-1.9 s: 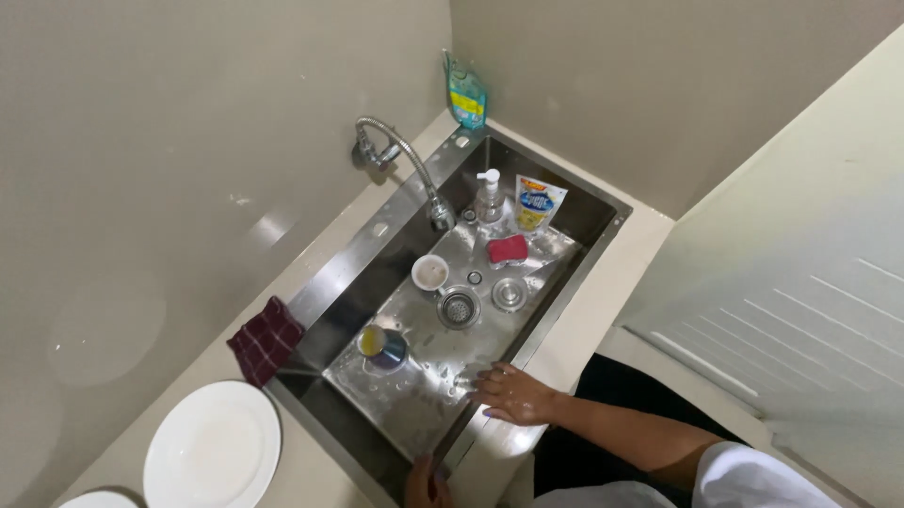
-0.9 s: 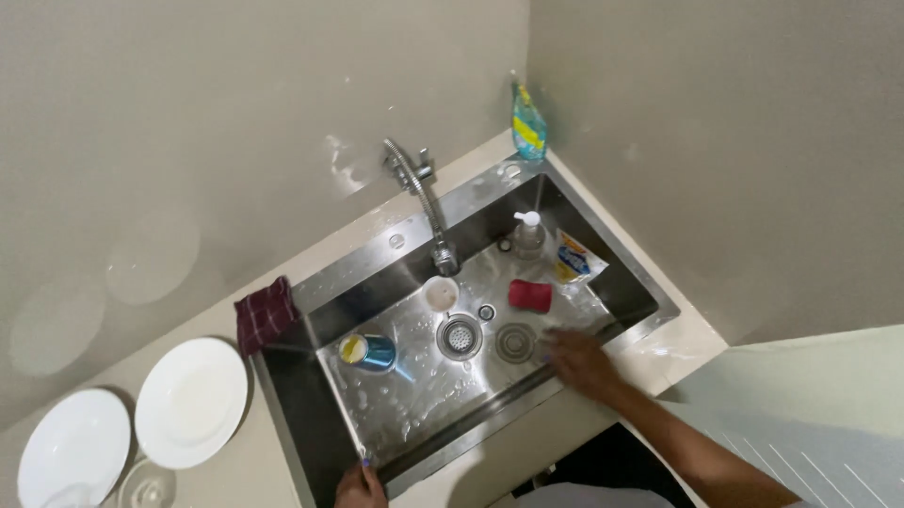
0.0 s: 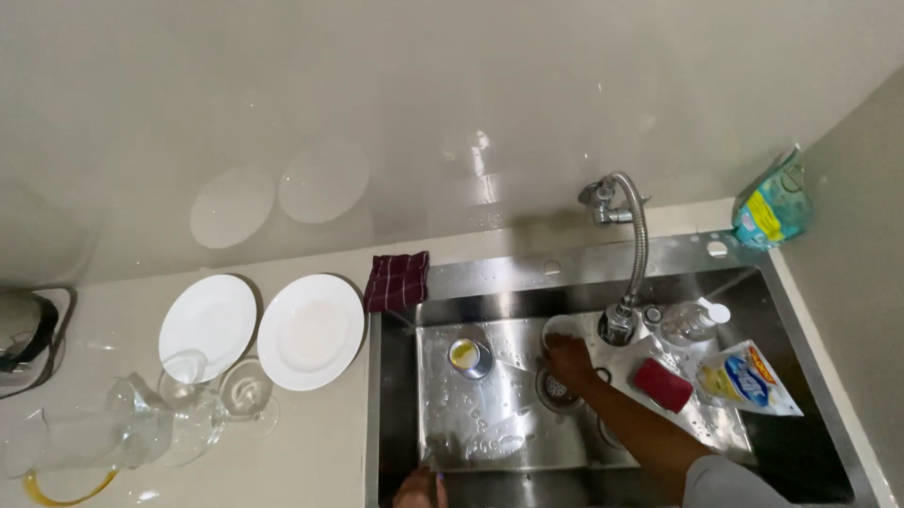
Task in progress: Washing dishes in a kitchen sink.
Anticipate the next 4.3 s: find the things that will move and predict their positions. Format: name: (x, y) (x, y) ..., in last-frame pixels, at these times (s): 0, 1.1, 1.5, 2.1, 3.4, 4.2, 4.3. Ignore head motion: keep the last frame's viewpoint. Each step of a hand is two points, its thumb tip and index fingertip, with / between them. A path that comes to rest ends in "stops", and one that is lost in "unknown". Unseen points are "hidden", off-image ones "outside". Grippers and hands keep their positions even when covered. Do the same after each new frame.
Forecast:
white ceramic cup: (561, 334) (534, 415) (492, 466) (448, 466) (467, 405) stops
red sponge: (662, 385) (662, 385) (662, 385) (634, 380) hidden hidden hidden
left hand: (438, 473)/(430, 463) (469, 448)/(460, 429) (458, 444)/(482, 434) (409, 435)/(449, 433) (445, 382)/(464, 382) (450, 372)/(474, 383) (456, 372)/(481, 384)
right hand: (543, 355)/(547, 339) (544, 425)/(532, 410) outside/(501, 494) (623, 399)/(633, 363) (473, 433)/(454, 428) (475, 450)/(456, 415) (477, 439)/(463, 414)

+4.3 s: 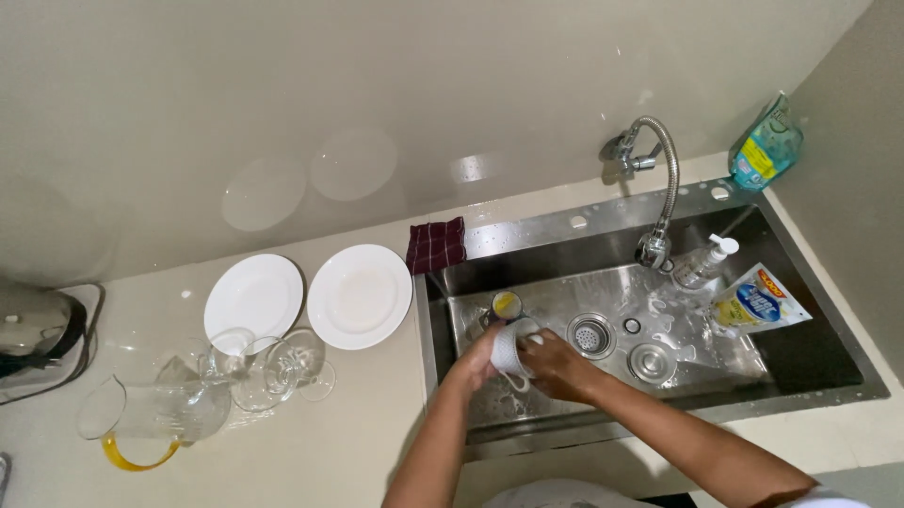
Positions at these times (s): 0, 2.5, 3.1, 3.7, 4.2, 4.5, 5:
white ceramic cup: (514, 350) (589, 339) (553, 351) (547, 355) (534, 332) (548, 349) (537, 358)
red sponge: hidden hidden (573, 352) (576, 320) (576, 307) (565, 317) (543, 337)
left hand: (501, 321)/(522, 332) (318, 318)/(327, 306) (542, 330)/(537, 312) (527, 334)/(530, 345) (496, 330)/(504, 324) (498, 324)/(514, 329) (512, 325)/(513, 327)
right hand: (529, 376)/(514, 356) (580, 332)/(579, 332) (552, 374)/(571, 363) (565, 327)/(563, 319) (567, 325)/(561, 304) (578, 322)/(560, 317) (554, 356)/(539, 330)

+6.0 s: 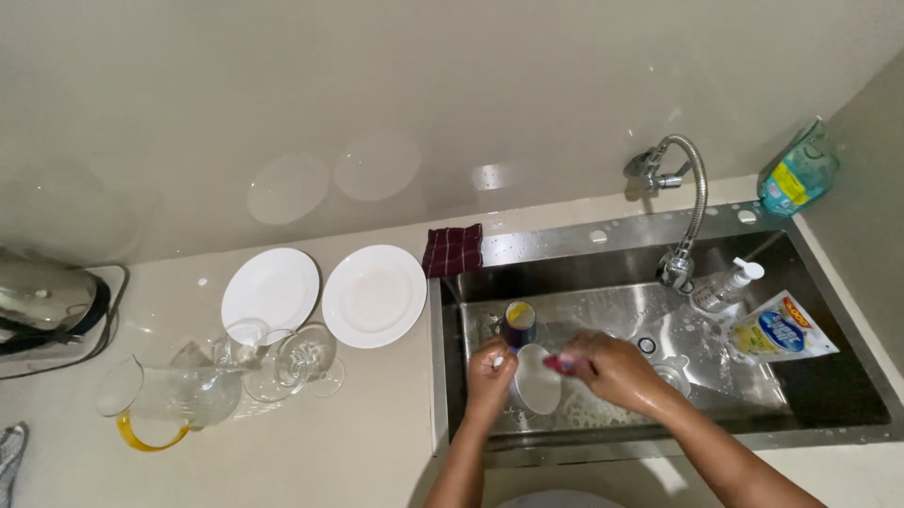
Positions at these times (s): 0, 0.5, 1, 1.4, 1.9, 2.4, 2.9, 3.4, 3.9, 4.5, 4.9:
white ceramic cup: (537, 378) (529, 369) (536, 370) (543, 363) (525, 374) (507, 391) (513, 401) (560, 412) (613, 375) (656, 311) (646, 304)
red sponge: (558, 363) (576, 327) (536, 333) (545, 349) (529, 366) (597, 385) (557, 368) stops
chrome faucet handle: (678, 175) (678, 175) (678, 175) (678, 175) (678, 175) (678, 175) (678, 175) (678, 175) (678, 175) (692, 159) (700, 154)
left hand: (514, 354)/(506, 366) (499, 343)/(500, 354) (505, 343)/(505, 357) (507, 341)/(502, 353) (508, 353)/(510, 349) (486, 373)/(480, 387) (480, 378)/(485, 377) (536, 394)/(537, 380) (584, 347)/(592, 347) (633, 288)/(635, 287) (624, 295)/(625, 294)
right hand: (567, 361)/(562, 353) (573, 344)/(578, 316) (551, 361)/(535, 336) (558, 381)/(540, 355) (535, 397)/(516, 373) (610, 390)/(590, 378) (584, 376)/(580, 352) (679, 365)/(674, 342) (704, 184)/(710, 153) (694, 191)/(687, 161) (692, 200)/(691, 164)

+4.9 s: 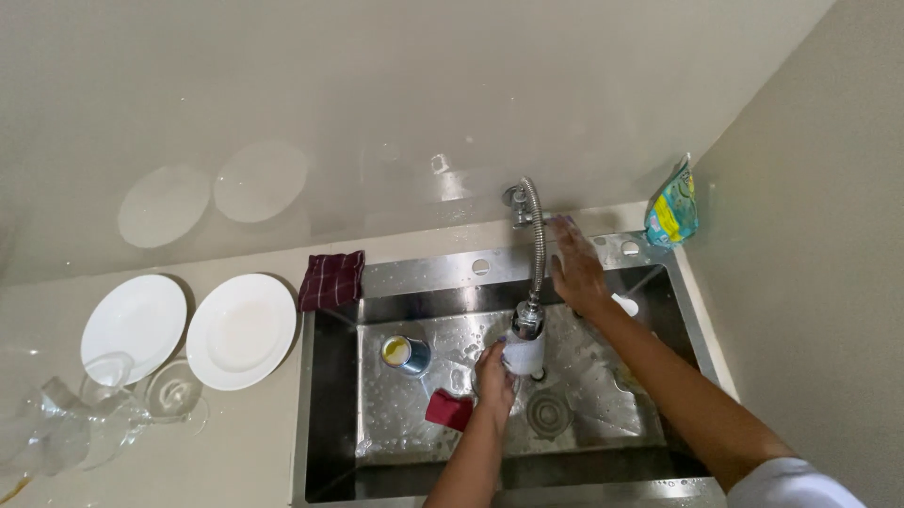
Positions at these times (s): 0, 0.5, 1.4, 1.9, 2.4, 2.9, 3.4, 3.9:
white ceramic cup: (523, 353) (509, 380) (508, 360) (504, 351) (527, 363) (522, 356) (521, 366) (494, 400)
left hand: (501, 343)/(504, 340) (492, 363)/(490, 371) (482, 338)/(498, 337) (482, 340)/(497, 341) (513, 345)/(517, 349) (539, 370)/(489, 326) (522, 360)/(517, 361) (490, 386)/(495, 388)
right hand: (555, 258)/(553, 222) (503, 331)/(493, 327) (519, 334)/(511, 337) (510, 349)/(514, 330) (522, 355)/(524, 333) (542, 342)/(517, 347) (530, 338)/(510, 350) (546, 268)/(539, 263)

